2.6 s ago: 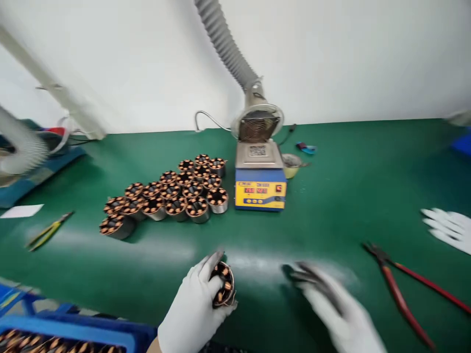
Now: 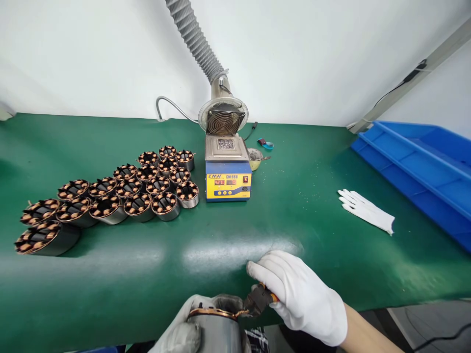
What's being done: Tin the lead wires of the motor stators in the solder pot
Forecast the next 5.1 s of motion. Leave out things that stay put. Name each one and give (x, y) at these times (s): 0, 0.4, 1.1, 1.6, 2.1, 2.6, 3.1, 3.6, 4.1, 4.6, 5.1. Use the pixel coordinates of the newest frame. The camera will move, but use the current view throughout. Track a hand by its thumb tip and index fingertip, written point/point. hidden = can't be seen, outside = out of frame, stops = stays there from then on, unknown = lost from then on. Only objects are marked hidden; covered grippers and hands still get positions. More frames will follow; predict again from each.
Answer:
motor stator with copper windings: hidden (220, 328) (220, 324) (230, 321) (241, 290) (241, 276) (241, 276) (245, 278) (249, 292) (235, 282) (226, 279)
red-handled cutting pliers: (265, 297) (275, 314) (268, 306) (276, 265) (313, 233) stops
right hand: (266, 286)/(247, 273) (261, 313)/(259, 315) (259, 304)/(245, 295) (272, 263)/(268, 271) (271, 298)/(236, 272) (248, 262)/(228, 250) (252, 258)/(238, 257) (238, 281)/(238, 256) (254, 263)/(222, 268) (232, 281)/(227, 249) (211, 286)/(239, 253)

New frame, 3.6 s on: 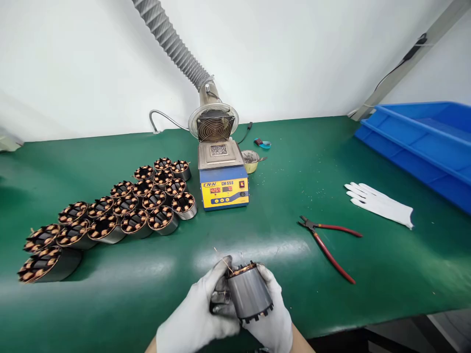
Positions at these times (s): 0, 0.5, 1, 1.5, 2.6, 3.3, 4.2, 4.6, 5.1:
motor stator with copper windings: (249, 292) (252, 310) (235, 300) (227, 297) (228, 295) (227, 300) stops
left hand: (229, 318)/(229, 256) (171, 247)/(174, 245) (202, 267)/(195, 268) (210, 252)/(217, 254) (208, 275)/(205, 278) (225, 265)/(222, 278) (222, 270)/(217, 253) (208, 243)/(207, 245) (219, 272)/(219, 270)
right hand: (241, 296)/(242, 266) (255, 276)/(222, 284) (231, 300)/(227, 262) (213, 303)/(240, 265) (212, 306)/(239, 257) (218, 306)/(234, 257) (217, 314)/(237, 258) (217, 316)/(234, 258) (217, 315)/(232, 258)

